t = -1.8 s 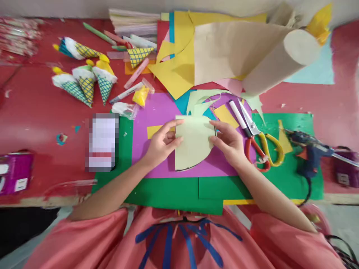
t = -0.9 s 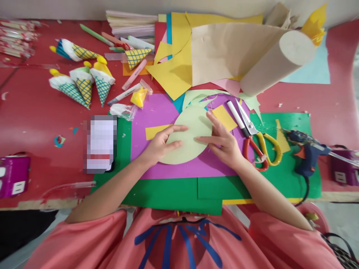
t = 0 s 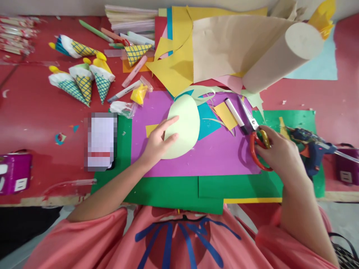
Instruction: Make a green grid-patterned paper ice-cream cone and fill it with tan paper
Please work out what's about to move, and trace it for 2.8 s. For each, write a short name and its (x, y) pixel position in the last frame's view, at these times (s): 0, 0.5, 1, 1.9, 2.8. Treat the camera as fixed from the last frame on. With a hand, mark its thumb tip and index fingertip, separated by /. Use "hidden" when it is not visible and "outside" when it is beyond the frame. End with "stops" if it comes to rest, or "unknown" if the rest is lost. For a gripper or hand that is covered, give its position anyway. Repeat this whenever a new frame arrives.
light green paper sector (cone piece): (183, 129) (174, 126) (177, 130) (179, 133) (180, 134)
scissors with red and yellow handles: (256, 132) (263, 162) (258, 159) (248, 154) (247, 156)
left hand: (180, 133)/(179, 117) (169, 138)/(162, 115) (170, 143)/(165, 118) (173, 145)/(169, 120) (173, 146)/(170, 121)
right hand: (258, 142)/(259, 127) (266, 174)/(249, 159) unknown

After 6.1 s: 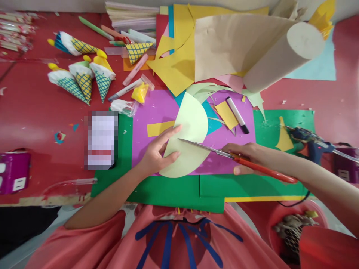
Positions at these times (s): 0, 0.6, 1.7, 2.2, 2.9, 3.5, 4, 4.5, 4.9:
light green paper sector (cone piece): (187, 139) (188, 140) (190, 154) (188, 161) (188, 165) (183, 153) (186, 164) (188, 159) (193, 147)
light green paper sector with black-outlined edge: hidden hidden hidden hidden (195, 122) (186, 106) stops
scissors with red and yellow handles: (237, 158) (236, 159) (235, 160) (234, 159) (233, 159) (269, 135) (261, 135) stops
left hand: (180, 152)/(181, 126) (181, 152)/(180, 125) (181, 149)/(180, 127) (181, 150)/(181, 127) (182, 152)/(182, 127) (178, 143)/(178, 124) (181, 151)/(189, 148) (185, 154)/(193, 146) (141, 95)/(144, 86)
right hand: (231, 173)/(227, 161) (232, 174)/(224, 158) (227, 175)/(223, 162) (229, 175)/(221, 159) (226, 174)/(221, 159) (262, 140)/(268, 129) (249, 145)/(245, 144) (200, 146)/(197, 136) (209, 140)/(201, 138)

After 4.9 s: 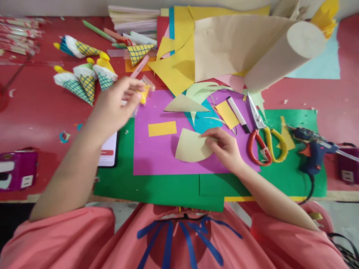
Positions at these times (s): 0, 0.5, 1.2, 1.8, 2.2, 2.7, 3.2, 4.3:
light green paper sector (cone piece): (192, 146) (206, 159) (199, 152) (202, 142) (202, 142) (202, 142) (202, 142) (202, 146)
white marker with blue end: (130, 85) (132, 80) (130, 98) (181, 113) (202, 143) (214, 161) (224, 133) (230, 138)
left hand: (142, 96)/(144, 87) (129, 87)/(126, 80) (138, 95)/(128, 87) (173, 118)/(175, 109) (192, 147)/(192, 144) (196, 165)/(201, 160) (174, 134)/(182, 127) (199, 167)/(202, 151)
right hand: (209, 140)/(201, 138) (222, 141)/(216, 146) (214, 139)/(206, 142) (217, 127)/(212, 131) (203, 138)/(194, 142) (203, 163)/(200, 163) (227, 129)/(220, 132) (220, 134)/(211, 123)

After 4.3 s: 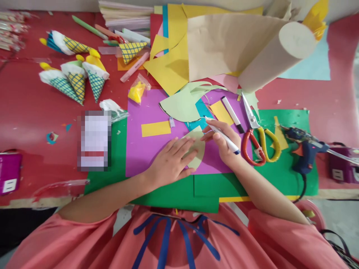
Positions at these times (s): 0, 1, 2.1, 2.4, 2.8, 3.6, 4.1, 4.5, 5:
white marker with blue end: (223, 138) (221, 134) (206, 133) (205, 133) (204, 133) (205, 136) (205, 137) (209, 141) (207, 143)
left hand: (194, 168)/(196, 151) (190, 163)/(193, 145) (180, 155)/(186, 143) (179, 151)/(185, 144) (178, 149)/(184, 144) stops
right hand: (214, 134)/(205, 123) (214, 127)/(205, 126) (192, 127)/(195, 134) (191, 128)/(195, 135) (190, 129)/(193, 135) (190, 133)/(194, 139) (189, 135)/(196, 142) (194, 137)/(196, 141) (191, 139)/(193, 143)

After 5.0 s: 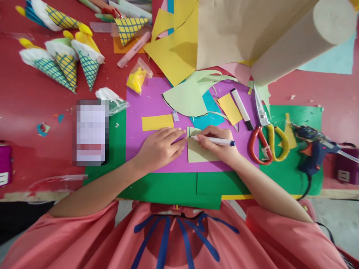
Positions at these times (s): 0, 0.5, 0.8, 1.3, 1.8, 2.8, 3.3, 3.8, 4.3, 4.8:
light green paper sector (cone piece): (199, 149) (199, 149) (199, 149) (198, 141) stops
white marker with blue end: (214, 140) (213, 142) (213, 145) (215, 147) (220, 141) (214, 143) (214, 144) (213, 147) (214, 149) (222, 134)
right hand: (197, 136)/(198, 139) (197, 139)/(200, 144) (196, 142)/(199, 147) (201, 148)/(193, 137) (209, 134)/(199, 132) (198, 141)/(201, 146) (198, 141)/(201, 148) (196, 146)/(201, 153) (196, 151)/(202, 157) (206, 128)/(205, 133)

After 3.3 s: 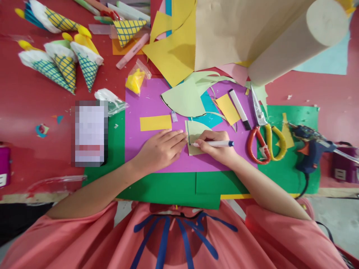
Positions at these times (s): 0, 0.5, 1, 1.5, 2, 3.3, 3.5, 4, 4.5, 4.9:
white marker with blue end: (213, 143) (212, 147) (212, 149) (221, 133) (212, 129) (212, 131) (213, 132) (214, 133) (214, 135) (214, 136)
right hand: (197, 141)/(200, 147) (195, 146)/(200, 153) (195, 151)/(201, 157) (205, 128)/(204, 133) (197, 126)/(195, 124) (198, 126)/(196, 129) (198, 127)/(197, 130) (199, 128)/(198, 134) (198, 131)/(200, 138) (198, 133)/(201, 141)

